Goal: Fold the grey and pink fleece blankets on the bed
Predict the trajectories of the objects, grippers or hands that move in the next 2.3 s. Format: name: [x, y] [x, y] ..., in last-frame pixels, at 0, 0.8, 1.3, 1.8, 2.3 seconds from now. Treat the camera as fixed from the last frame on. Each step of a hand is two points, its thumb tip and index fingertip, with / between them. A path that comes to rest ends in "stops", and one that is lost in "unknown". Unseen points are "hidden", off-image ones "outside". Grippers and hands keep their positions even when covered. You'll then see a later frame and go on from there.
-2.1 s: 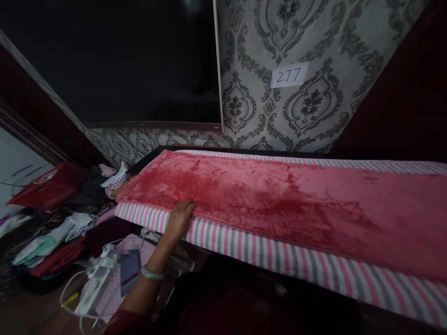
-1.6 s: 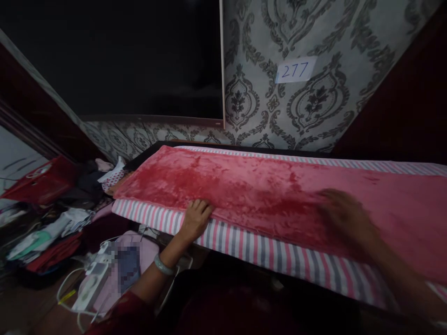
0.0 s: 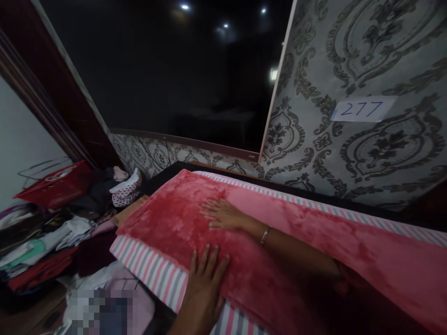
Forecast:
left hand: [214, 287]/[229, 256] [297, 322]/[318, 315] outside outside outside
right hand: [207, 225]/[200, 211] [292, 230]/[281, 213] [371, 277]/[343, 245] [436, 294]/[397, 256] outside

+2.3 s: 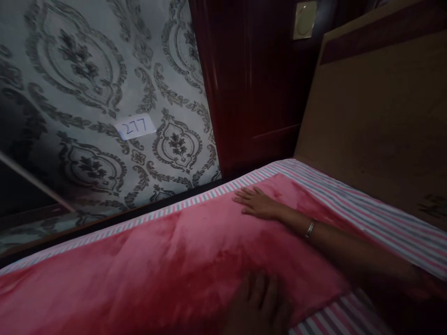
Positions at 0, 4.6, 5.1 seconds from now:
pink fleece blanket: [157, 279] hidden [205, 268]
right hand: [242, 207]/[234, 195] [169, 281]/[170, 265] [125, 252]/[130, 256]

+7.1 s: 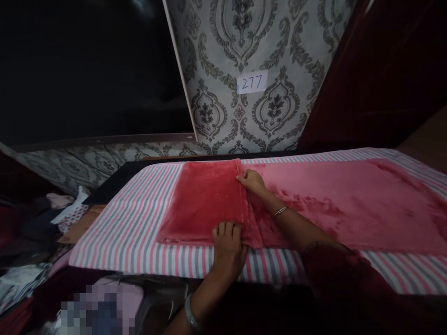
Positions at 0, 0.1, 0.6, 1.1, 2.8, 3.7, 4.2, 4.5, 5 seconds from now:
pink fleece blanket: [283, 200] [282, 201] [289, 202] [275, 203] [242, 192] [254, 188] [256, 197] [250, 200] [247, 199]
left hand: [240, 241]/[241, 227] [240, 241]/[240, 226] [243, 244]/[247, 234] [179, 182]/[176, 189] [238, 168]/[232, 157] [242, 167]/[236, 160] [291, 162]/[291, 168] [295, 163]/[283, 159] [274, 166]/[268, 153]
right hand: [238, 178]/[242, 179] [238, 182]/[244, 187] [246, 210]/[256, 216] [244, 215]/[245, 197] [275, 207]/[270, 198] outside [338, 198]/[330, 178] [314, 222]/[314, 202] [301, 228]/[288, 216]

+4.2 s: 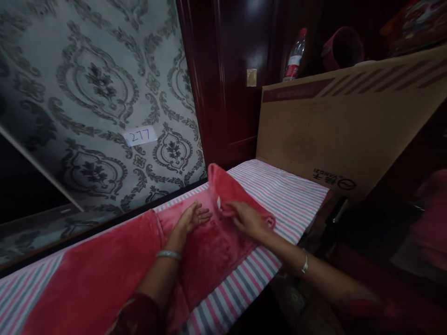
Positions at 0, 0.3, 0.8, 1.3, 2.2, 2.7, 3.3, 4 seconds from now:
pink fleece blanket: [175, 256] [175, 259] [170, 261] [172, 268] [163, 268] [171, 265] stops
left hand: [200, 199]/[204, 203] [205, 197]/[197, 196] [190, 208]/[183, 197] [184, 210]/[180, 198] [203, 210]/[194, 198] [204, 215]/[196, 206] [188, 213]/[185, 209] [156, 260]/[153, 245]
right hand: [235, 217]/[225, 204] [233, 246]/[226, 228] [223, 261]/[211, 256] [223, 270]/[203, 259] [219, 231]/[216, 212] [220, 240]/[217, 223] [202, 272]/[192, 254] outside/[156, 321]

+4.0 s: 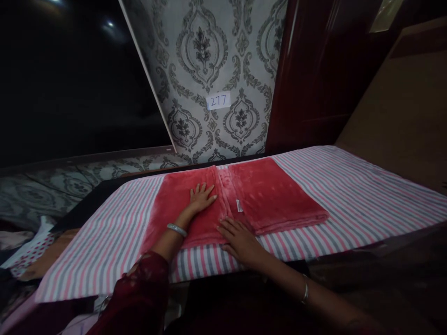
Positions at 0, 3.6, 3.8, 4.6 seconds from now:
pink fleece blanket: [227, 203] [267, 196] [267, 183] [199, 175]
left hand: [215, 197]/[212, 187] [271, 151]/[267, 152] [261, 132]/[255, 133] [137, 149]/[135, 137]
right hand: [223, 246]/[214, 228] [308, 199]/[310, 191] [317, 192]/[319, 174] [259, 137]/[247, 114]

